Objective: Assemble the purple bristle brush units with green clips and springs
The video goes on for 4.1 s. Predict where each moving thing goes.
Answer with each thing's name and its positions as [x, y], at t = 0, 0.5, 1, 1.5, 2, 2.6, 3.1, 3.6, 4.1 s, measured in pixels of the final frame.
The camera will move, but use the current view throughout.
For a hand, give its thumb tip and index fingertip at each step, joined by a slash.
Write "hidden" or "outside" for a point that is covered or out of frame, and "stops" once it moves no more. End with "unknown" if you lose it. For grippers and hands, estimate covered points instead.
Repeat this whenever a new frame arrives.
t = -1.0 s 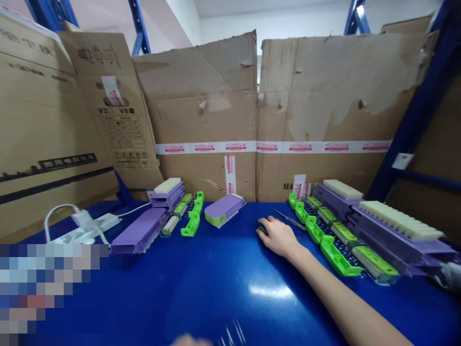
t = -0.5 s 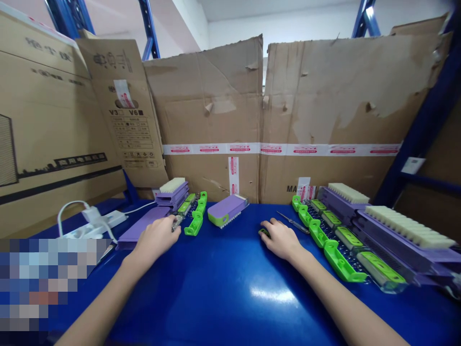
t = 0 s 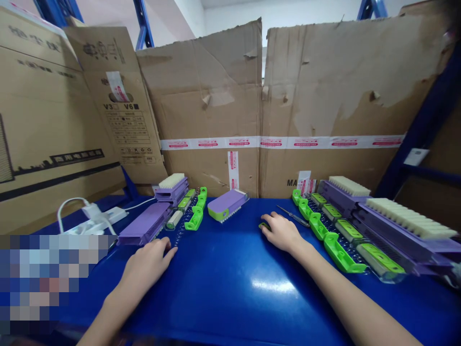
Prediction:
small green slotted plastic cap: [264, 226] [264, 226] [266, 229] [270, 232] [247, 234] [238, 235] [244, 233] [244, 224] [227, 214]
left hand: [174, 246]/[169, 253] [172, 237]/[167, 244] [173, 238]/[167, 239] [268, 248]/[257, 227] [249, 245]/[250, 223] [237, 251]/[242, 226] [243, 242]/[249, 231] [239, 234]/[239, 229] [220, 226]/[215, 220]
right hand: [263, 225]/[261, 220] [265, 227]/[262, 223] [266, 231]/[264, 228] [268, 223]/[261, 220] [260, 224]/[254, 218] [248, 227]/[244, 217] [250, 229]/[244, 217] [250, 223]/[249, 223] [250, 218]/[248, 221]

